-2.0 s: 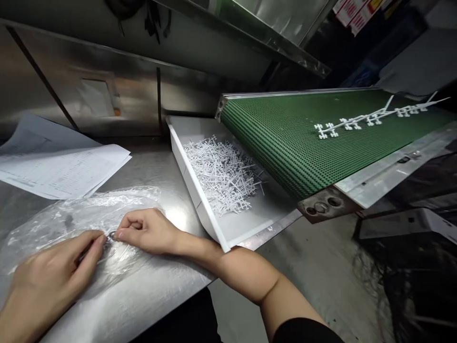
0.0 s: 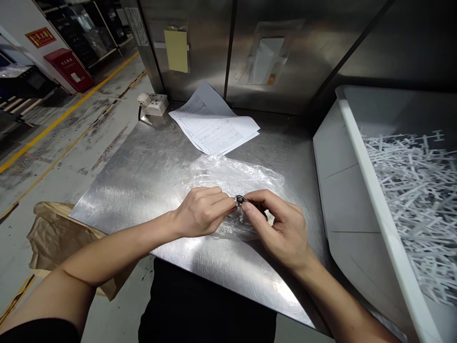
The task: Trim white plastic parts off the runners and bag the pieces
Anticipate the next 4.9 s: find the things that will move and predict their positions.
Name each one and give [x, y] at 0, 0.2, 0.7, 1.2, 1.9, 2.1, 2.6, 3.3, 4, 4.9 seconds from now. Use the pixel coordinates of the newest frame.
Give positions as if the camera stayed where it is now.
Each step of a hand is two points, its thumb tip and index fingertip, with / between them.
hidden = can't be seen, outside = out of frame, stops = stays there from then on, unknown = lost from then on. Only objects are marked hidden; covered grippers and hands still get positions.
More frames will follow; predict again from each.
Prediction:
small metal clippers: [243, 200] [241, 199] [240, 196] [250, 191] [249, 198] [249, 197] [241, 195] [252, 191] [247, 198] [247, 199]
white plastic runner: [239, 209] [236, 205] [237, 207] [239, 204] [240, 207] [240, 207] [239, 207] [229, 192] stops
left hand: [230, 203]/[226, 211] [231, 205]/[225, 214] [233, 207]/[223, 215] [234, 203]/[227, 213] [235, 209]/[232, 215] [232, 208]/[233, 216] [236, 210]/[229, 217] [229, 193]/[230, 201] [230, 190]/[227, 204] [233, 192]/[228, 206]
right hand: [245, 203]/[242, 207] [243, 201]/[241, 206] [242, 194]/[243, 204] [252, 194]/[249, 195] [249, 200]/[245, 200] [249, 201]/[246, 201] [244, 197]/[242, 204] [256, 195]/[252, 195] [251, 200]/[247, 202] [249, 201]/[245, 202]

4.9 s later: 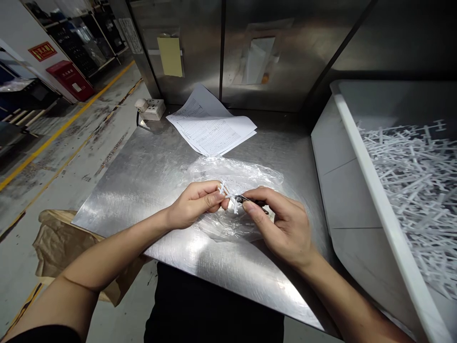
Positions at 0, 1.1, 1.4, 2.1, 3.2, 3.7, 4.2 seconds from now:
small metal clippers: [244, 199] [244, 203] [245, 206] [243, 209] [259, 192] [250, 194] [243, 196]
white plastic runner: [228, 195] [227, 191] [227, 191] [223, 192] [229, 194] [69, 269] hidden
left hand: [229, 193]/[225, 207] [224, 192]/[217, 203] [225, 193]/[218, 205] [222, 197]/[220, 206] [226, 197]/[229, 202] [68, 264]/[68, 266] [124, 201]/[129, 198]
right hand: [246, 201]/[242, 202] [246, 204]/[243, 207] [244, 207]/[241, 208] [242, 211]/[237, 210] [258, 197]/[259, 193] unknown

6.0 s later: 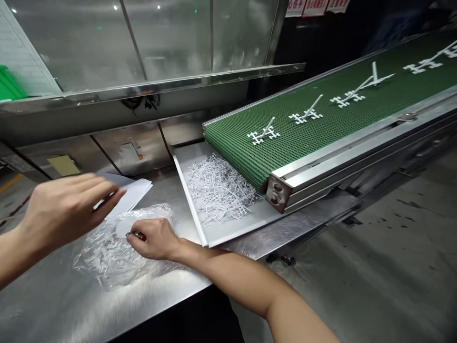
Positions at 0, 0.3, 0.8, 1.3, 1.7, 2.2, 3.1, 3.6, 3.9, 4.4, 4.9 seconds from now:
small metal clippers: [134, 234] [133, 234] [132, 239] [137, 227] [135, 234] [132, 243] [132, 243] [138, 243] [134, 243] [131, 248] [130, 248]
white plastic runner: [263, 134] [224, 163] [164, 207] [110, 247] [126, 254] [129, 255] [130, 255] [135, 253] [133, 254] [131, 257] [131, 258]
left hand: [121, 191]/[119, 194] [269, 138]/[280, 142] [251, 124]/[243, 136] [111, 252]/[112, 256] [124, 256]/[127, 260] [127, 257]/[130, 257] [127, 258]/[131, 259] [132, 257]/[136, 258] [131, 256]/[134, 258] [129, 258]/[134, 262] [126, 259]/[131, 268]
right hand: [128, 237]/[134, 236] [125, 241]/[130, 235] [124, 247]/[128, 237] [135, 232]/[135, 229] [135, 237]/[137, 237] [131, 246]/[129, 247] [131, 246]/[128, 247] [135, 243]/[141, 250] [131, 245]/[133, 248] [129, 250]/[129, 254] [127, 251]/[128, 255]

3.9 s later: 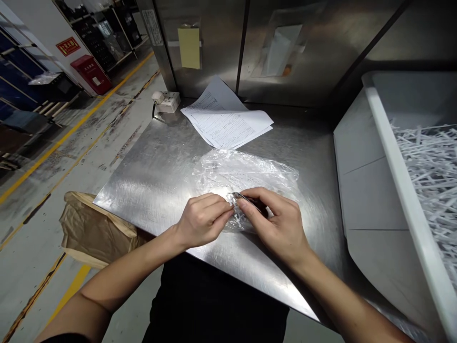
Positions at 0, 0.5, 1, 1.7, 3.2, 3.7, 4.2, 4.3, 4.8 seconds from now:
small metal clippers: [243, 198] [239, 203] [238, 203] [240, 199] [241, 200] [240, 198] [240, 207] stops
white plastic runner: [235, 208] [232, 208] [231, 209] [238, 211] [224, 198] stops
left hand: [233, 209]/[235, 212] [230, 209]/[232, 215] [226, 208]/[227, 219] [232, 210]/[237, 212] [219, 198]/[219, 209] stops
right hand: [240, 199]/[238, 202] [236, 204]/[235, 208] [236, 205]/[234, 209] [239, 198]/[239, 208] [239, 200]/[234, 202] [240, 198]/[239, 205] [237, 208]/[234, 210] stops

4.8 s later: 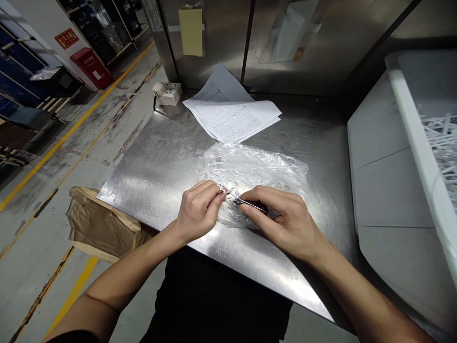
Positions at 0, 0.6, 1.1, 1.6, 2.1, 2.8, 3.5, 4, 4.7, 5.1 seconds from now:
small metal clippers: [245, 203] [241, 200] [247, 190] [247, 200] [245, 199] [246, 192] [246, 190] [245, 192] [252, 188] [251, 200]
white plastic runner: [227, 192] [231, 195] [237, 202] [237, 203] [237, 204] [243, 205] [243, 204] [242, 204] [227, 196] [228, 195]
left hand: [223, 192]/[224, 203] [227, 194]/[228, 201] [231, 202]/[233, 209] [229, 205]/[232, 213] [233, 205]/[232, 213] [237, 206]/[241, 208] [237, 207]/[240, 209] [237, 208]/[240, 210] [227, 197]/[234, 199] [228, 198]/[235, 203]
right hand: [243, 203]/[239, 206] [241, 200]/[242, 209] [248, 192]/[247, 195] [244, 202]/[242, 204] [243, 200]/[241, 203] [247, 191]/[248, 201] [246, 191]/[247, 198] [246, 192]/[247, 200] [253, 191]/[252, 196] [250, 202]/[244, 201]

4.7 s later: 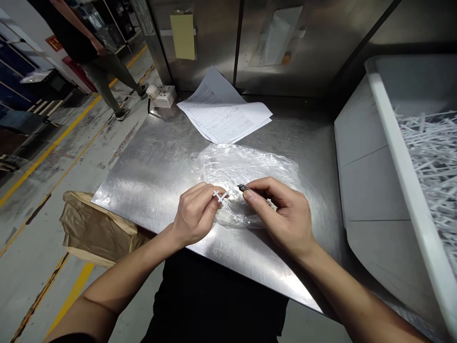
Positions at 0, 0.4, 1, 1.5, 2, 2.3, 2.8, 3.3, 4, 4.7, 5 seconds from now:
small metal clippers: [244, 188] [243, 199] [239, 202] [236, 201] [237, 198] [242, 187] [241, 196] [238, 197] [239, 198] [249, 186] [242, 193]
white plastic runner: [221, 196] [222, 195] [217, 191] [224, 194] [229, 196] [227, 195] [226, 193] [227, 193] [229, 194] [184, 210] [76, 224]
left hand: [220, 197]/[228, 199] [222, 198]/[228, 203] [215, 194]/[222, 200] [219, 193]/[221, 200] [221, 195]/[222, 201] [222, 196]/[225, 200] [218, 194]/[224, 197] [219, 194]/[224, 197] [222, 194]/[224, 198] [182, 211]/[190, 204] [76, 229]/[80, 225]
right hand: [245, 190]/[244, 195] [242, 201]/[237, 200] [237, 204]/[235, 206] [235, 201]/[235, 205] [236, 194]/[244, 207] [242, 188]/[244, 196] [239, 195]/[243, 205] [237, 196]/[240, 205] [237, 195]/[243, 208] [248, 190]/[253, 191] [240, 197]/[245, 195]

